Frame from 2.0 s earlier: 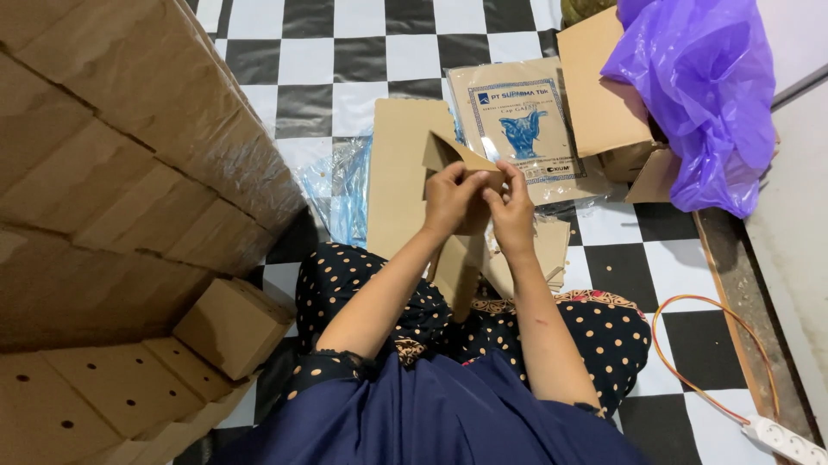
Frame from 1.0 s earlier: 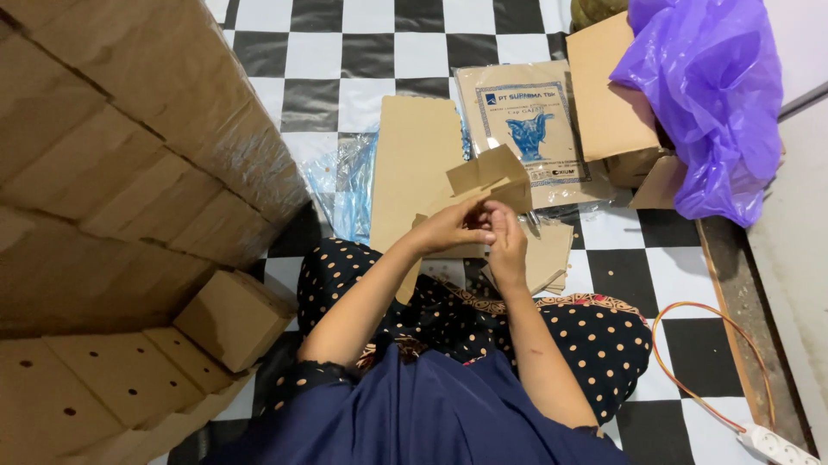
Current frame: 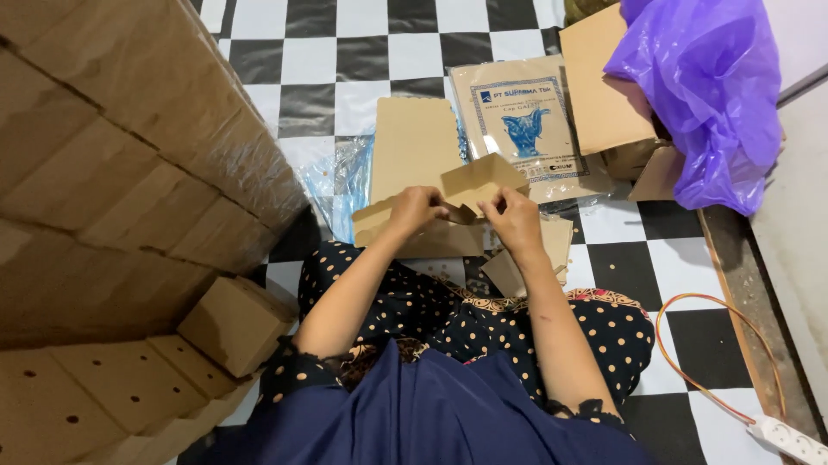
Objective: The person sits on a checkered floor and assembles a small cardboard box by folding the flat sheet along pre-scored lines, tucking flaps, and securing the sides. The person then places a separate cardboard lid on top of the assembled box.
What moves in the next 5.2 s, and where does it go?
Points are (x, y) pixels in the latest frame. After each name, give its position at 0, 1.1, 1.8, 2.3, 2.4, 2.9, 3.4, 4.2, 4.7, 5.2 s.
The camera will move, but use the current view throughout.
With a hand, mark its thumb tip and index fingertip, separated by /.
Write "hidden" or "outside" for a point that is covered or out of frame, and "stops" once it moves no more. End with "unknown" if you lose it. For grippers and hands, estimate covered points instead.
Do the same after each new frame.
small brown folding cardboard box: (450, 204) (434, 214) (438, 210) (432, 207) (435, 198) (457, 201) (459, 195) (431, 205) (453, 198) (445, 220)
left hand: (448, 215)/(444, 208) (452, 230)/(452, 227) (462, 229)/(460, 220) (461, 216)/(455, 208) (461, 210)/(457, 202) (460, 205)/(456, 205) (459, 203)/(454, 201) (450, 213)/(453, 208) (435, 229)/(439, 228) (407, 241)/(407, 234)
right hand: (476, 204)/(495, 208) (464, 234)/(470, 215) (469, 228)/(474, 217) (472, 229)/(468, 202) (465, 232)/(462, 200) (480, 215)/(498, 188) (478, 216)/(494, 191) (472, 213)/(466, 187) (431, 238)/(430, 229) (409, 240)/(414, 235)

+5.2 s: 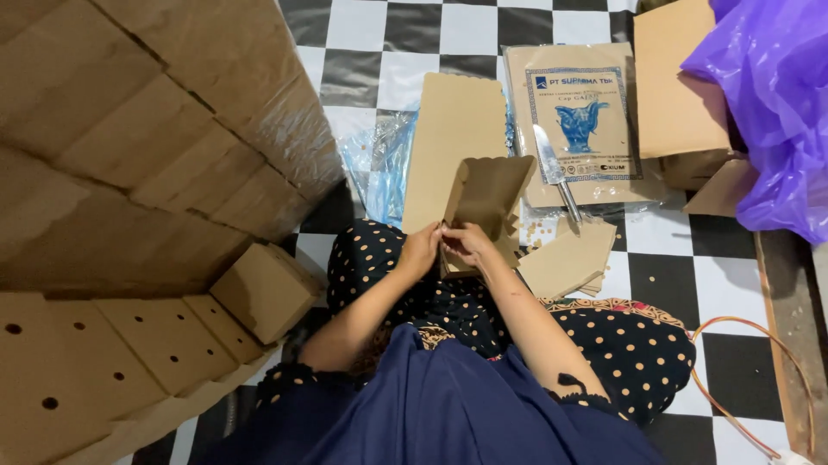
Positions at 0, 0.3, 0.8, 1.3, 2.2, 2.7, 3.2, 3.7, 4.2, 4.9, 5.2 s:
small brown folding cardboard box: (481, 213) (473, 211) (469, 224) (475, 225) (478, 214) (470, 208) (461, 203) (464, 211) stops
left hand: (440, 231)/(440, 223) (442, 236)/(433, 222) (439, 237)/(439, 232) (440, 235)/(447, 238) (463, 242)/(462, 244) (475, 248)/(477, 245) (468, 244)/(472, 232) (477, 254)/(481, 244) (479, 256)/(480, 244) (479, 258)/(482, 252) (470, 262)/(472, 256)
right hand: (440, 229)/(445, 224) (435, 233)/(439, 233) (440, 230)/(441, 229) (448, 226)/(453, 223) (514, 260)/(505, 253) (493, 249)/(493, 231) (485, 248)/(497, 232) (489, 260)/(525, 242) (481, 256)/(508, 239) (485, 263)/(500, 248) (479, 270)/(493, 252)

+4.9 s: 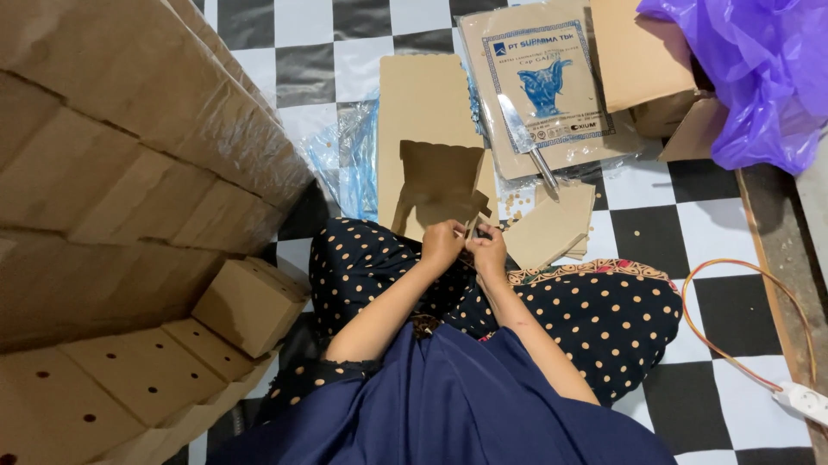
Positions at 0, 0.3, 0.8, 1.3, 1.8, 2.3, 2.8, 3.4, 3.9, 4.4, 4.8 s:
small brown folding cardboard box: (439, 194) (438, 198) (429, 191) (426, 193) (420, 187) (448, 185) (424, 207) (441, 195) (415, 198) (410, 207) (408, 209)
left hand: (460, 239)/(462, 232) (451, 243)/(453, 237) (451, 245)/(446, 238) (451, 240)/(450, 236) (433, 231)/(439, 225) (446, 253)/(446, 256) (456, 236)/(445, 236) (452, 251)/(444, 248) (451, 228)/(455, 223) (447, 206)/(435, 219) (455, 217)/(446, 221)
right hand: (468, 243)/(481, 225) (462, 250)/(474, 230) (455, 244)/(467, 227) (456, 237)/(470, 216) (472, 228)/(475, 208) (479, 209)/(484, 200) (442, 242)/(458, 210) (458, 226)/(465, 218) (461, 233)/(457, 214) (460, 230)/(471, 215) (452, 220)/(468, 210)

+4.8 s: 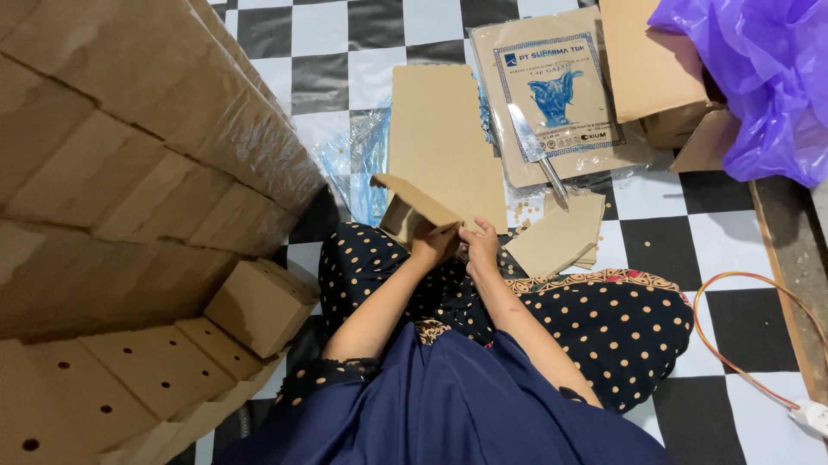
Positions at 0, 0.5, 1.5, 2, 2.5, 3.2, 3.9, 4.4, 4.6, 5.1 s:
small brown folding cardboard box: (417, 217) (419, 213) (423, 211) (426, 218) (419, 203) (433, 207) (431, 217) stops
left hand: (463, 225)/(454, 229) (461, 225)/(448, 230) (465, 230)/(456, 227) (468, 256)/(481, 228) (465, 237)/(450, 237) (453, 241)/(455, 218) (453, 205)/(452, 201) stops
right hand: (460, 229)/(476, 219) (461, 230)/(473, 218) (467, 234)/(474, 221) (463, 235)/(468, 223) (465, 229)/(462, 227) (474, 208)/(470, 187) (468, 218)/(468, 199) (467, 204)/(482, 181) stops

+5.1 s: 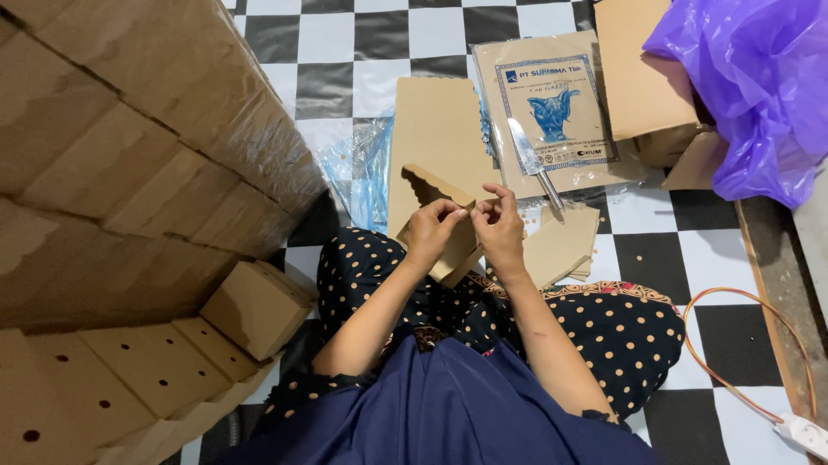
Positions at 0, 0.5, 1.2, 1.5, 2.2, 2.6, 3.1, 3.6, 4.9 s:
small brown folding cardboard box: (439, 222) (437, 222) (441, 224) (441, 223) (442, 219) (427, 213) (440, 222) (453, 228) (476, 248)
left hand: (466, 210)/(463, 211) (466, 210)/(464, 211) (462, 214)/(459, 213) (465, 210)/(462, 205) (467, 208)/(465, 206) (473, 211)/(471, 211) (469, 209)/(470, 200) (474, 210)/(469, 202) (416, 210)/(416, 193)
right hand: (475, 214)/(487, 188) (475, 212)/(485, 189) (468, 218)/(482, 190) (475, 216)/(498, 187) (477, 219)/(483, 204) (484, 215)/(490, 199) (475, 214)/(478, 200) (477, 215)/(489, 211) (536, 225)/(531, 218)

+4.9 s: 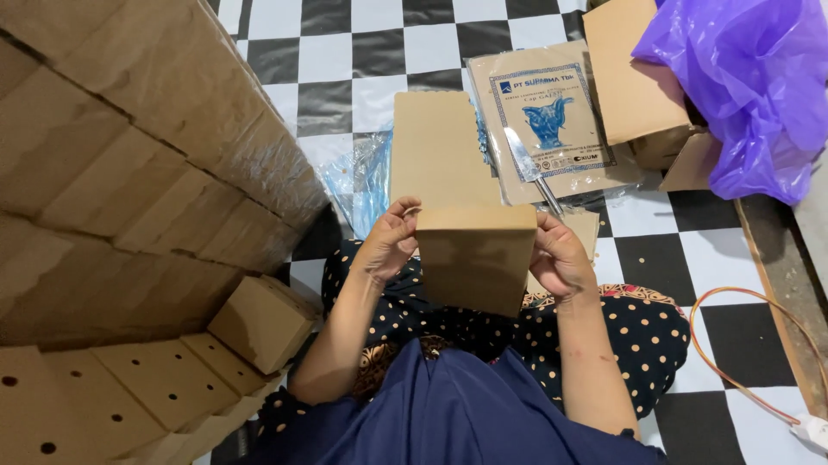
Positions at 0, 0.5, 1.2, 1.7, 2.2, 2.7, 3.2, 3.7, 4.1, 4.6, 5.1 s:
small brown folding cardboard box: (475, 256) (480, 250) (478, 229) (464, 238) (430, 225) stops
left hand: (414, 220)/(415, 204) (419, 214)/(422, 192) (470, 246)/(457, 247) (469, 224)/(463, 219) (466, 254)/(459, 255) (463, 253)/(456, 254) (464, 258)/(461, 257) (469, 265)/(465, 254) (471, 268)/(467, 256) (468, 268)/(467, 263) (463, 257)/(462, 251)
right hand: (533, 231)/(528, 225) (504, 245)/(511, 206) (477, 250)/(470, 224) (480, 228)/(472, 221) (478, 252)/(485, 242) (475, 263)/(485, 246) (470, 260)/(481, 245) (471, 263)/(477, 251) (473, 262)/(483, 251) (475, 267)/(481, 253) (470, 260)/(459, 245)

